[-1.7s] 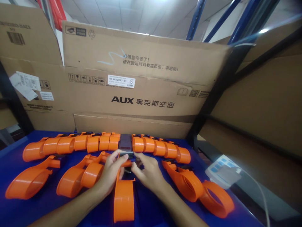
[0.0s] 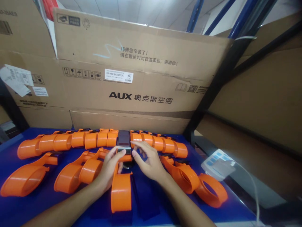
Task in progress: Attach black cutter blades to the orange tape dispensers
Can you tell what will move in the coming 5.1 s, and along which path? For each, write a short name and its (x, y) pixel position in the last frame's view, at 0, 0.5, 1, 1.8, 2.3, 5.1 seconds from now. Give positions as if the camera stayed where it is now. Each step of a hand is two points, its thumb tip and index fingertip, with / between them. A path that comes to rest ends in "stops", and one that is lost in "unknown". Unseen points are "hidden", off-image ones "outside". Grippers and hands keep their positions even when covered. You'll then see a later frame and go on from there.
orange tape dispenser: (121, 188) (117, 180) (120, 186) (122, 191) (122, 186) hidden
black cutter blade: (124, 150) (130, 146) hidden hidden hidden hidden
thin silver metal blade: hidden (117, 143) (120, 146) (124, 149) (134, 145) hidden
left hand: (126, 150)/(125, 152) (115, 143)/(118, 154) (121, 147)/(121, 155) (128, 152)/(128, 153) (123, 149)/(122, 152) unknown
right hand: (134, 151)/(131, 143) (134, 150)/(132, 146) (125, 159)/(124, 156) (130, 151)/(129, 149) (138, 143)/(138, 144) (153, 148)/(132, 148)

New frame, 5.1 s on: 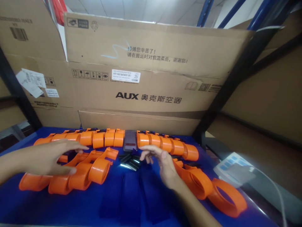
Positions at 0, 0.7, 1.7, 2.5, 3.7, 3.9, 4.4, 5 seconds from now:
orange tape dispenser: (98, 139) (99, 138) (132, 173) (135, 180) (121, 170) (119, 170) (121, 178) (133, 193)
black cutter blade: hidden hidden (135, 142) (133, 143) (121, 133) (119, 133) (125, 137) (131, 152)
right hand: (162, 150)/(140, 149) (162, 152)/(140, 148) (137, 151)/(133, 149) (139, 154)/(140, 162) (130, 167)/(132, 160) (126, 173)/(126, 166) (135, 156)/(132, 155) (139, 158)/(136, 144)

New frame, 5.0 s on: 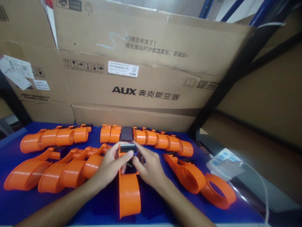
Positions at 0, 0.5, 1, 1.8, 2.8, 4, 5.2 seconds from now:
orange tape dispenser: (129, 190) (120, 191) (117, 186) (120, 189) (123, 190) (121, 186) (120, 187)
black cutter blade: (127, 148) (126, 147) (122, 145) (125, 149) (126, 150) hidden hidden
left hand: (133, 151)/(132, 145) (129, 149)/(130, 147) (124, 144)/(128, 146) (129, 149)/(129, 148) (129, 149)/(130, 148) (124, 144)/(126, 148) (122, 145)/(122, 143)
right hand: (135, 155)/(132, 140) (140, 147)/(135, 155) (140, 146)/(139, 150) (144, 153)/(143, 151) (138, 151)/(134, 145) (137, 154)/(138, 153) (140, 150)/(140, 152)

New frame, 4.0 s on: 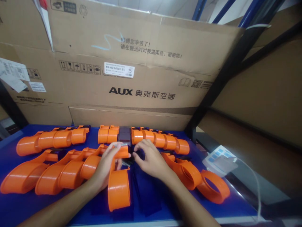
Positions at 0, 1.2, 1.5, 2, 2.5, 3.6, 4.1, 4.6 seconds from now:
orange tape dispenser: (119, 185) (118, 187) (118, 187) (119, 185) (127, 173) (90, 138) stops
orange tape dispenser: (79, 136) (79, 136) (79, 136) (79, 136) (79, 136) hidden (77, 135) (76, 128)
left hand: (122, 144)/(124, 148) (119, 145)/(120, 143) (120, 146)/(121, 143) (117, 143)/(119, 142) (126, 180)/(120, 135) (95, 144)/(101, 126) (75, 139)/(85, 126) (71, 132)/(84, 121)
right hand: (135, 153)/(136, 152) (137, 150)/(137, 151) (129, 160)/(129, 160) (131, 156)/(129, 158) (132, 161)/(133, 163) (136, 150)/(133, 156) (136, 150)/(134, 158) (136, 151)/(135, 160)

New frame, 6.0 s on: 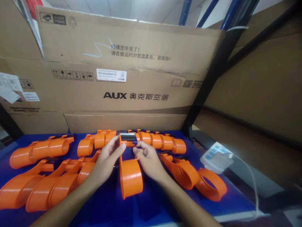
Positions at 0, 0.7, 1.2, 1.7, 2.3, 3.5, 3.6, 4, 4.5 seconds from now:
orange tape dispenser: (131, 175) (125, 181) hidden hidden (120, 185) (123, 190) (123, 189) (127, 189) (123, 190)
black cutter blade: (128, 137) (124, 143) hidden hidden (122, 145) (121, 150) stops
right hand: (133, 146)/(133, 150) (132, 153)/(134, 161) (127, 158)/(126, 157) (145, 160)/(142, 160) (133, 155)/(132, 148) (129, 158)/(126, 147) stops

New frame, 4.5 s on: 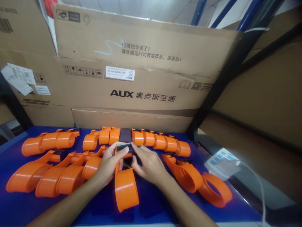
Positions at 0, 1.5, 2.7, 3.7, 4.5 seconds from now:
orange tape dispenser: (126, 185) (121, 187) hidden (123, 191) (118, 182)
thin silver metal blade: hidden hidden hidden (128, 149) (140, 142)
left hand: (128, 147)/(129, 147) (124, 143)/(126, 148) unknown
right hand: (135, 156)/(131, 142) (142, 147)/(139, 146) (139, 155)/(138, 152) (133, 150)/(131, 150) (144, 143)/(143, 146)

